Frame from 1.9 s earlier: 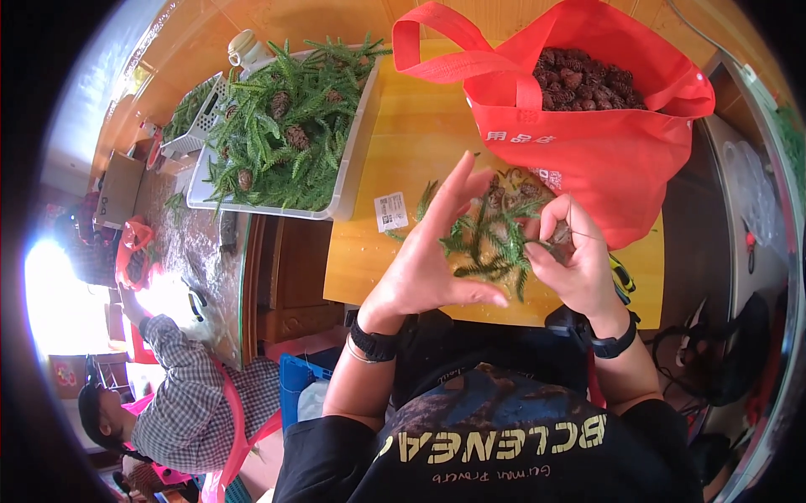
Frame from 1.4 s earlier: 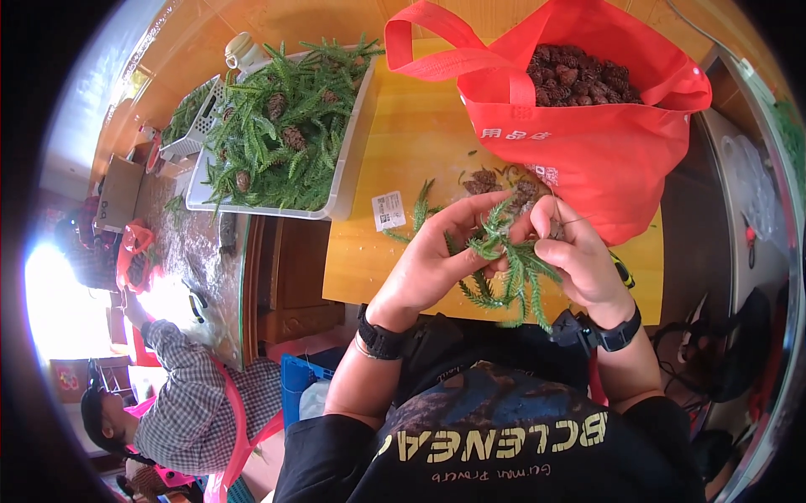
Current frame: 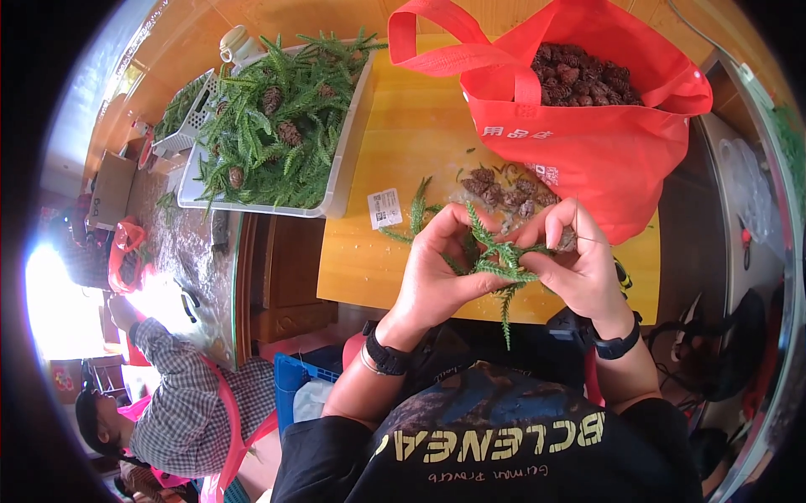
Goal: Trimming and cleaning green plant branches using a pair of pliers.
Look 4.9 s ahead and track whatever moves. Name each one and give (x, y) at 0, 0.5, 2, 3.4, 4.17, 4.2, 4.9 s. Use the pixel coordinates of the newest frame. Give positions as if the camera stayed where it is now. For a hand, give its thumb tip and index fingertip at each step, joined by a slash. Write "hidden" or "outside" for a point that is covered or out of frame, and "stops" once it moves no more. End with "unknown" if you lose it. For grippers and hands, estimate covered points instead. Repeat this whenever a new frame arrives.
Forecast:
green pine branch ring: (501, 262) (499, 264) (504, 251) (506, 248) (511, 262) (511, 262) (511, 248)
small brown pine cone: (565, 239) (559, 239) hidden hidden (574, 254) (574, 254) (572, 265)
left hand: (505, 268)/(491, 228) (489, 241)/(482, 229) (489, 244)/(476, 197) (497, 252)/(491, 198) (509, 257)/(495, 216) (507, 255)/(494, 212) (490, 241)/(483, 222)
right hand: (523, 261)/(557, 244) (525, 259)/(548, 242) (524, 279)/(570, 244) (520, 292)/(558, 263) (534, 262)/(565, 253) (535, 262)/(565, 252) (580, 276)/(559, 255)

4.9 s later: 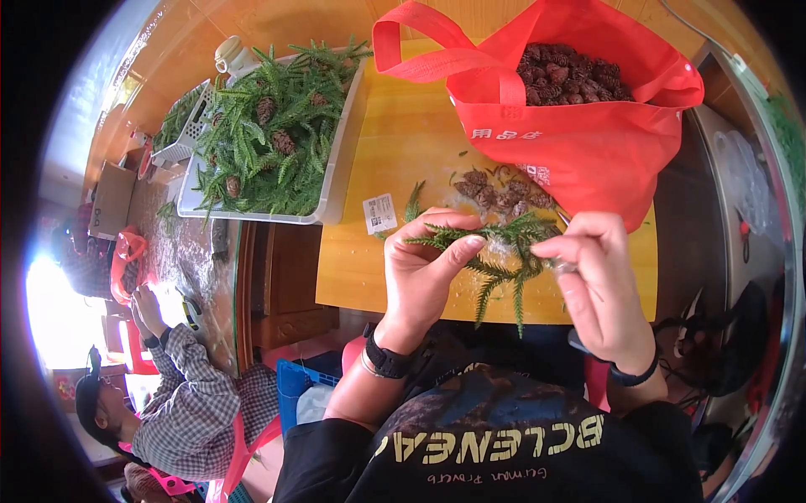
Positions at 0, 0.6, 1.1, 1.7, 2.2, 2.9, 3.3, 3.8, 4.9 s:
green pine branch ring: (501, 249) (493, 254) (494, 256) (497, 258) (499, 259) (513, 266) (517, 284) (503, 296) (491, 298)
small brown pine cone: (562, 264) (515, 266) (517, 264) (520, 263) (520, 261) (517, 266) (514, 293) (507, 299) (510, 290)
left hand: (479, 242)/(472, 224) (496, 259)/(484, 242) (503, 262)/(490, 243) (503, 268)/(491, 250) (504, 269)/(503, 253) (504, 271)/(501, 257) (507, 286)/(500, 271) (511, 297)/(505, 282) (511, 289)/(508, 280)
right hand: (570, 275)/(548, 254) (509, 284)/(539, 236) (519, 277)/(530, 218) (525, 273)/(538, 210) (518, 270)/(539, 201) (524, 276)/(554, 207) (519, 304)/(531, 243) (525, 297)/(522, 257) (523, 273)/(543, 267)

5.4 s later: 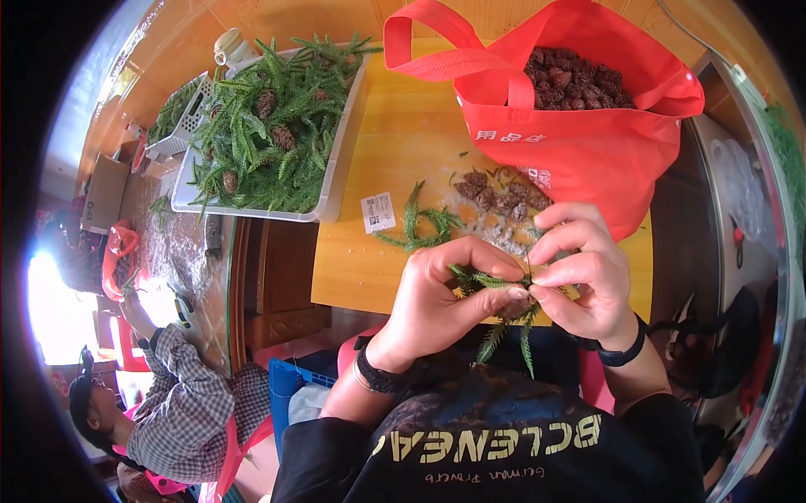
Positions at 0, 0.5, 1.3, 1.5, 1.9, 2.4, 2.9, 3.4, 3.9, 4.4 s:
green pine branch ring: (506, 302) (505, 287) (513, 296) (510, 294) (503, 297) (510, 318) (508, 325) (503, 287) (487, 213) (493, 271)
yellow and black pliers: hidden hidden (585, 255) (587, 252) (608, 257) (569, 278) (562, 282) (572, 263) (559, 249) (574, 245)
small brown pine cone: (514, 306) (521, 281) (492, 294) (487, 291) (481, 290) (490, 313) (487, 318) (493, 290) (484, 282) (475, 274)
left hand: (517, 294)/(502, 279) (518, 285)/(507, 273) (485, 277)/(475, 258) (480, 277)/(471, 254) (467, 270)/(467, 251) (482, 288)/(476, 265) (481, 293)/(484, 276) (492, 277)/(477, 258) (476, 247)/(491, 228) (467, 257)/(458, 238)
right hand: (529, 289)/(545, 278) (532, 271)/(539, 251) (601, 278)/(604, 254) (601, 276)/(604, 254) (619, 282)/(613, 280) (595, 316)/(593, 287) (588, 309)/(598, 285) (592, 292)/(608, 275) (583, 283)/(594, 275) (582, 269)/(596, 261)

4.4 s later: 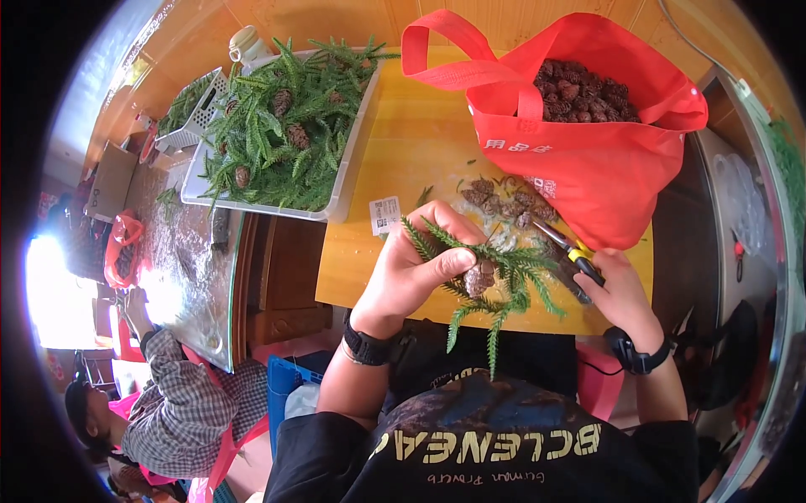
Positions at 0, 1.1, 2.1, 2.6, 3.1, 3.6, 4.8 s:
green pine branch ring: (496, 274) (504, 294) (504, 294) (511, 333) (507, 320) (506, 283) (520, 263)
small brown pine cone: (479, 277) (504, 305) (503, 317) (502, 323) (497, 316) hidden hidden
left hand: (471, 259)/(464, 241) (510, 295)/(501, 280) (520, 294)/(506, 284) (508, 300)/(505, 284) (503, 297)/(498, 280) (516, 292)/(510, 275) (512, 289)/(512, 283)
right hand: (583, 277)/(596, 270) (550, 270)/(548, 251) (553, 284)/(549, 266) (547, 285)/(550, 279) (551, 280)/(542, 264) (558, 269)/(563, 250) (564, 267)/(576, 259)

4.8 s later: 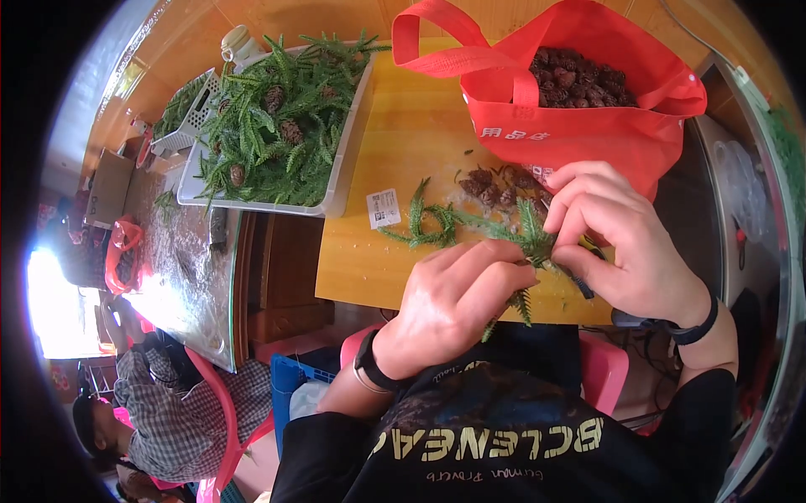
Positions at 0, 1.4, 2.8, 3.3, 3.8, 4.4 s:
green pine branch ring: (521, 254) (524, 247) (512, 291) (506, 324) (502, 333) (509, 308)
yellow and black pliers: (582, 244) (582, 244) (595, 254) (586, 269) (586, 274) (589, 268)
small brown pine cone: hidden hidden (497, 280) (489, 308) (488, 315) (496, 302)
left hand: (514, 280)/(513, 274) (509, 276)/(519, 268) (497, 253)/(486, 237) (500, 273)/(499, 267) (499, 283)/(502, 277) (501, 279)/(493, 263)
right hand: (567, 257)/(578, 248) (569, 252)/(577, 232) (606, 285)/(623, 276) (595, 291)/(622, 279) (596, 292)/(622, 281) (602, 289)/(622, 281)

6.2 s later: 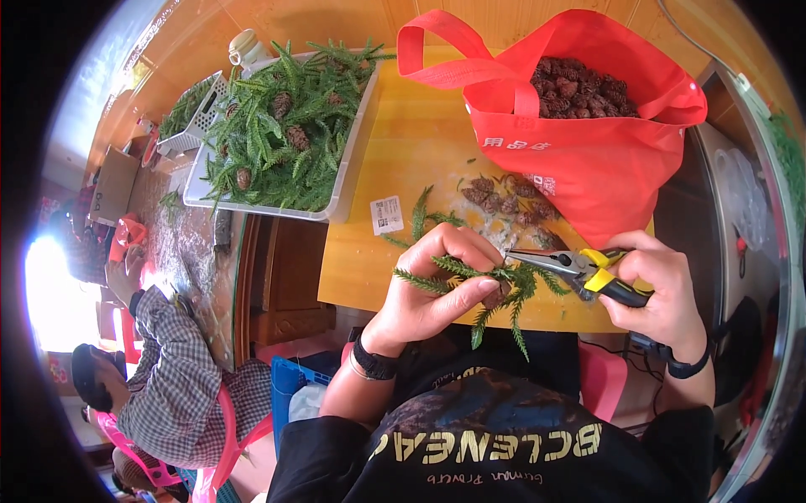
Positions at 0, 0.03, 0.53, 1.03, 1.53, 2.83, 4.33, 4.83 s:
green pine branch ring: (494, 287) (493, 287) (485, 272) (480, 270) (482, 285) (464, 272) (476, 286) (476, 290)
yellow and black pliers: (583, 269) (583, 269) (582, 269) (583, 286) (589, 309) (564, 262) (557, 267) (561, 272)
small brown pine cone: (496, 296) (496, 295) hidden hidden hidden hidden (477, 290) (473, 294)
left hand: (493, 285)/(480, 270) (493, 285)/(480, 270) (496, 277)/(485, 256) (496, 283)/(480, 267) (500, 304)/(494, 286) (482, 276)/(463, 266) (480, 272)/(473, 271) (483, 283)/(476, 276)
right hand: (608, 298)/(632, 286) (608, 297)/(632, 285) (607, 295)/(627, 284) (613, 307)/(636, 289) (625, 319)/(605, 329) (583, 295)/(608, 278) (582, 301)/(604, 281) (581, 304)/(602, 289)

